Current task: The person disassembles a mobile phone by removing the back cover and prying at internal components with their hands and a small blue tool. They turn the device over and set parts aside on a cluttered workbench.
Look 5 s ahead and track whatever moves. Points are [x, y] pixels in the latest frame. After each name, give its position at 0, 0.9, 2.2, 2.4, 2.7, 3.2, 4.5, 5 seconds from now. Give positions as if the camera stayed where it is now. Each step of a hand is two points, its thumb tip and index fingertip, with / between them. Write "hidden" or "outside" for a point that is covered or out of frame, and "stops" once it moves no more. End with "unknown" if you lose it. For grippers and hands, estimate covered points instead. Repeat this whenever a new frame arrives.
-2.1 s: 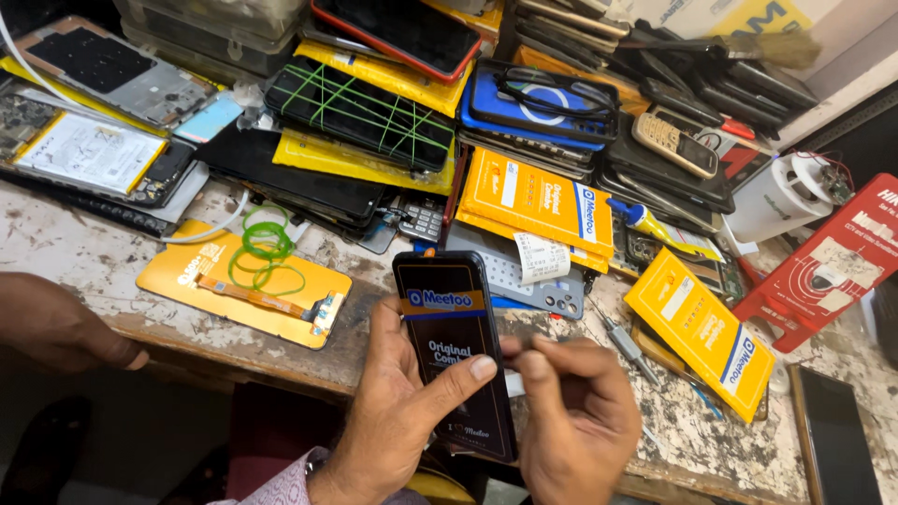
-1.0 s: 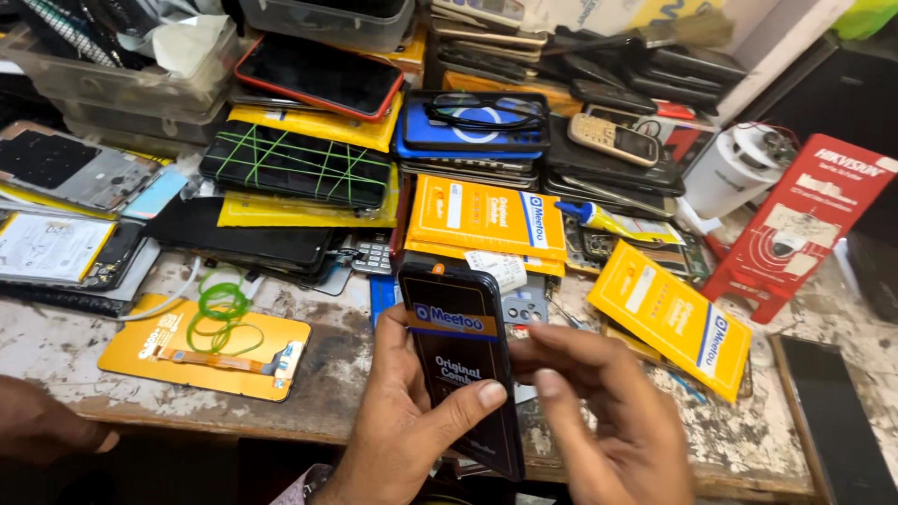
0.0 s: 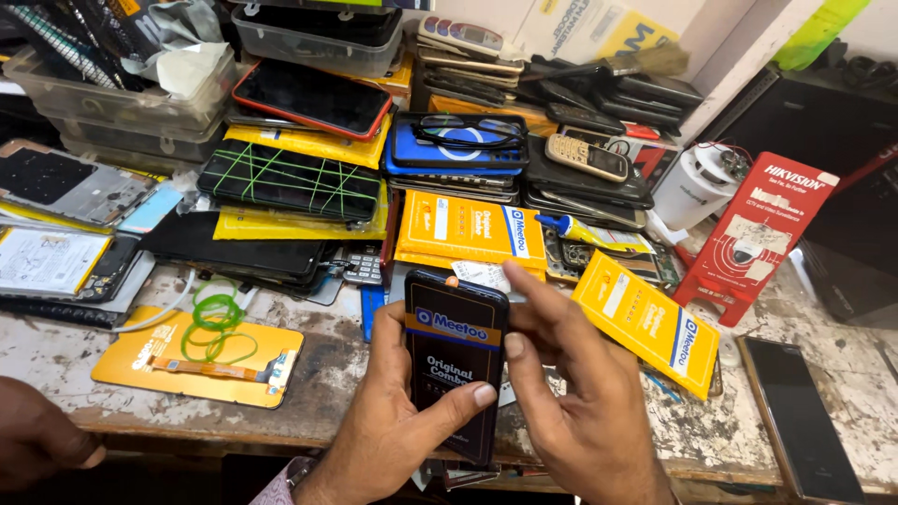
smartphone with Meetoo screen film: [455, 365] [493, 363] [482, 309] [451, 318] [431, 316] [432, 321] [416, 327] [412, 323]
left hand: [484, 389]/[442, 304] [489, 406]/[459, 320] [469, 323]/[441, 260] [441, 330]/[424, 267] [427, 329]/[398, 266] [429, 334]/[390, 268] [438, 334]/[385, 279] [446, 335]/[388, 280]
right hand: [515, 341]/[515, 275] [569, 361]/[551, 311] [581, 391]/[591, 368] [550, 394]/[552, 375] [528, 392]/[530, 375] [528, 396]/[526, 379] [510, 394]/[510, 368] [503, 388]/[506, 358]

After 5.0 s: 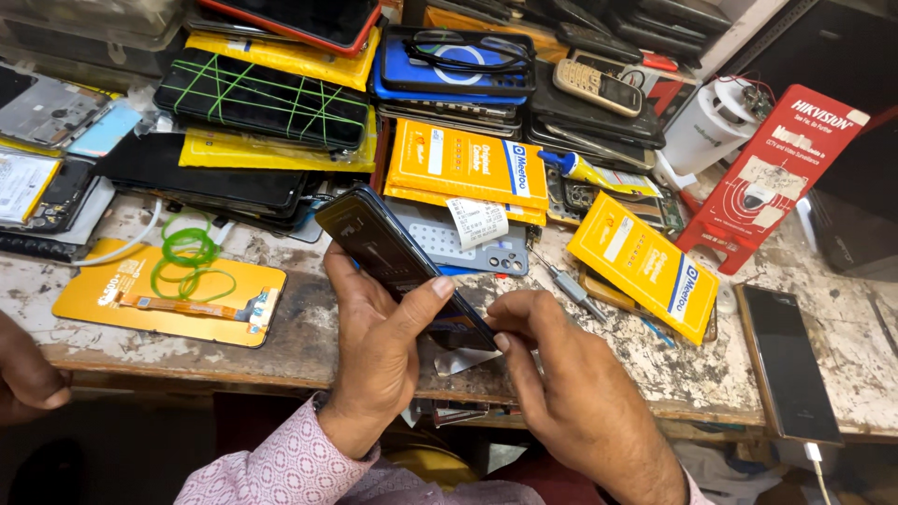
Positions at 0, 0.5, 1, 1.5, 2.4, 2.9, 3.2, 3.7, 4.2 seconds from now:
smartphone with Meetoo screen film: [403, 272] [400, 272] [437, 282] [520, 274] [420, 267] [422, 267] [422, 256] [432, 269] [436, 271]
dark blue phone back cover: hidden [413, 268] [446, 261] [530, 258] [425, 258] [428, 258] [428, 252] [455, 263] [461, 265]
left hand: [440, 287]/[377, 223] [443, 287]/[377, 221] [474, 338]/[413, 213] [493, 310]/[497, 155] [401, 243]/[404, 206] [415, 255]/[396, 209] [471, 298]/[397, 205] [481, 330]/[402, 209] [485, 324]/[423, 216]
right hand: [500, 345]/[506, 315] [495, 358]/[500, 327] [546, 326]/[539, 280] [581, 306]/[600, 262] [517, 328]/[522, 296] [520, 323]/[528, 294] [518, 339]/[523, 314] [506, 357]/[522, 315] [499, 345]/[513, 299]

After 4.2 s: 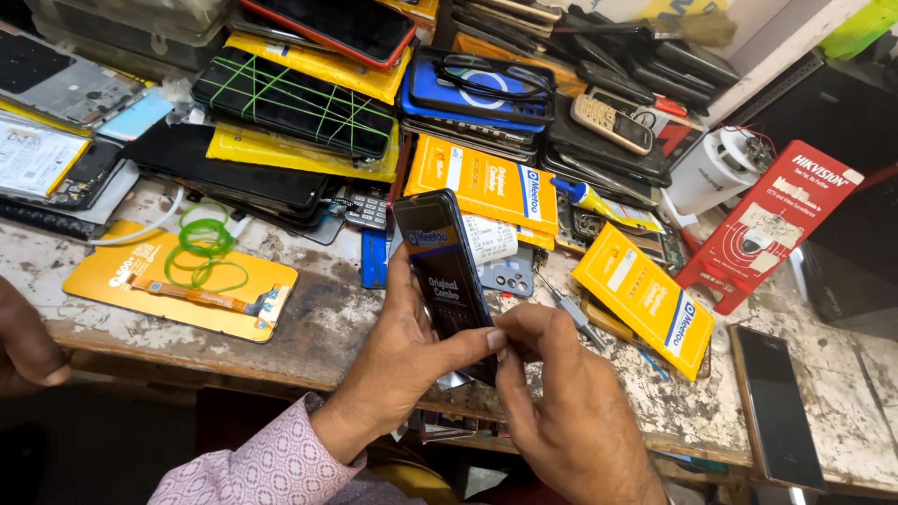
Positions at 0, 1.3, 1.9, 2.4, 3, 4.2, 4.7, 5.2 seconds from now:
smartphone with Meetoo screen film: [446, 285] [441, 278] [436, 278] [430, 280] [433, 290] [421, 311] [415, 312] [411, 319]
dark blue phone back cover: [471, 281] [456, 275] [455, 274] [454, 272] [467, 276] [484, 286] [514, 282] [516, 294]
left hand: [491, 341]/[438, 230] [477, 337]/[424, 221] [472, 333]/[422, 222] [468, 330]/[420, 221] [460, 348]/[426, 227] [422, 360]/[453, 260] [400, 365]/[439, 275] [406, 379]/[442, 252]
right hand: [503, 363]/[520, 318] [513, 376]/[517, 321] [499, 383]/[513, 338] [505, 375]/[510, 330] [515, 377]/[504, 342] [525, 365]/[537, 324] [552, 364]/[569, 320] [566, 363]/[578, 314]

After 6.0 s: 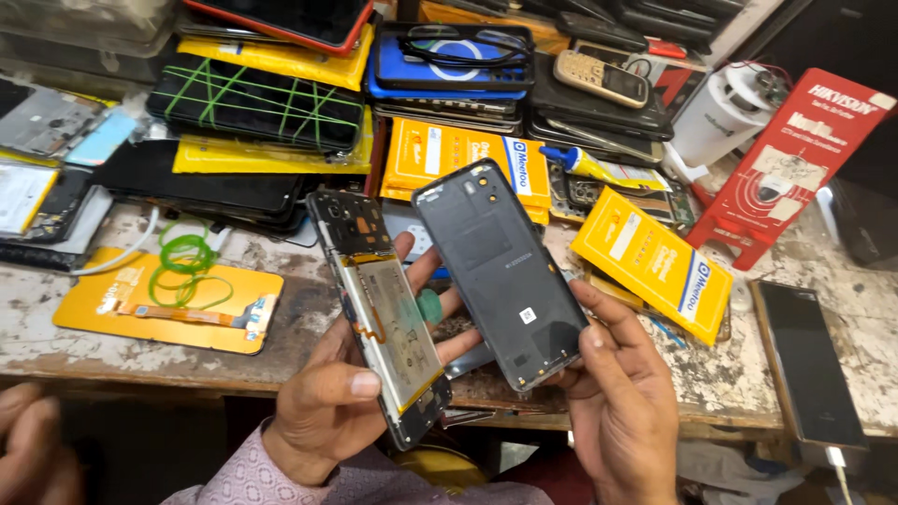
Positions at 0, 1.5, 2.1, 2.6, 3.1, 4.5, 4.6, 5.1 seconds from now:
smartphone with Meetoo screen film: [379, 317] [352, 312] [362, 307] [415, 338] [433, 328] stops
dark blue phone back cover: [502, 275] [545, 270] [539, 274] [502, 212] stops
left hand: [377, 384]/[408, 239] [386, 398]/[395, 404] [395, 389]/[415, 386] [428, 415]/[413, 243] [446, 425]/[434, 251] [454, 403]/[429, 255] [454, 401]/[429, 255] [448, 389]/[439, 258]
right hand: [596, 334]/[578, 290] [607, 330]/[612, 294] [582, 325]/[591, 298] [547, 347]/[544, 317] [450, 356]/[455, 294] [462, 321]/[459, 261] [462, 320]/[458, 258] [454, 302]/[450, 250]

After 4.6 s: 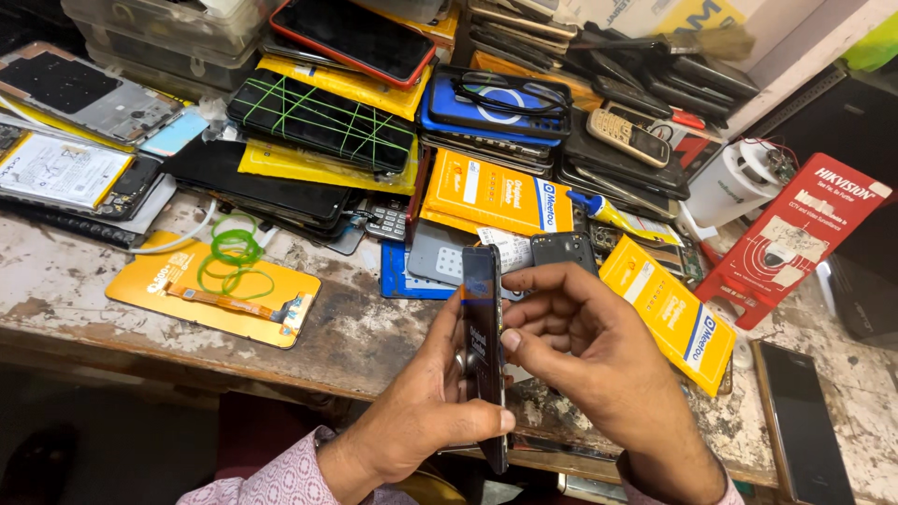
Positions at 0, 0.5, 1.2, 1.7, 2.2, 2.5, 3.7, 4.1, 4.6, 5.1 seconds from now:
smartphone with Meetoo screen film: [485, 358] [484, 352] [482, 351] [486, 345] [487, 346] [485, 343] [482, 331] [483, 348] [480, 359] [466, 358]
left hand: [500, 420]/[480, 281] [495, 408]/[488, 286] [492, 403]/[488, 285] [502, 402]/[488, 282] [505, 402]/[490, 285] [501, 397]/[495, 287] [491, 376]/[484, 281] [478, 350]/[486, 287] [474, 357]/[492, 291] [456, 347]/[490, 290]
right hand: [511, 344]/[510, 287] [506, 326]/[503, 278] [504, 325]/[504, 277] [515, 322]/[507, 272] [521, 324]/[513, 266] [521, 321]/[512, 269] [505, 457]/[511, 381] [493, 462]/[511, 397] [473, 474]/[501, 410] [539, 446]/[577, 393]

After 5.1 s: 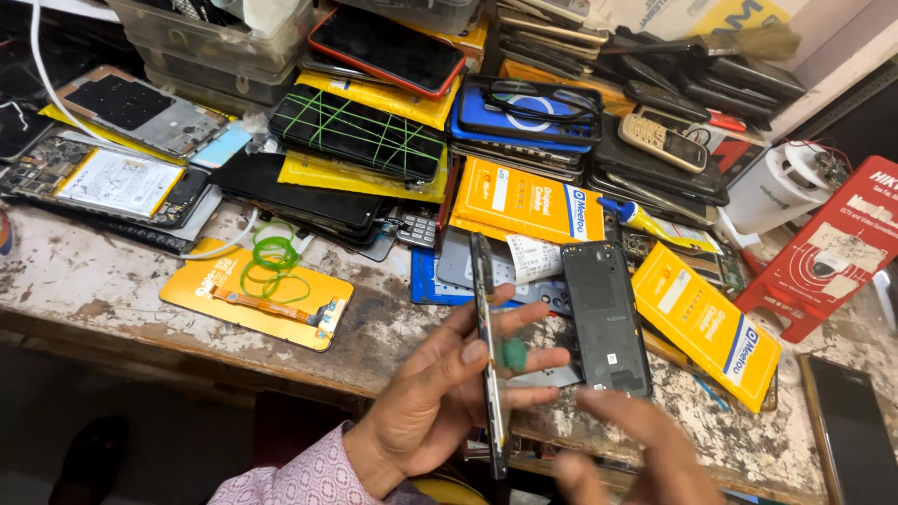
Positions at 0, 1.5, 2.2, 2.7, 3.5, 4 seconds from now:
smartphone with Meetoo screen film: [488, 355] [478, 342] [491, 341] [476, 341] [481, 329] [473, 325]
dark blue phone back cover: [606, 321] [638, 318] [502, 322] [541, 329] [480, 329] [473, 329]
left hand: [478, 343]/[512, 289] [463, 337]/[497, 274] [487, 356]/[488, 266] [460, 343]/[489, 268] [479, 360]/[489, 268] [477, 369]/[486, 266]
right hand: [561, 445]/[600, 393] [699, 355]/[648, 310] [524, 412]/[539, 339] [579, 391]/[575, 333] [512, 410]/[518, 343] [506, 406]/[513, 341]

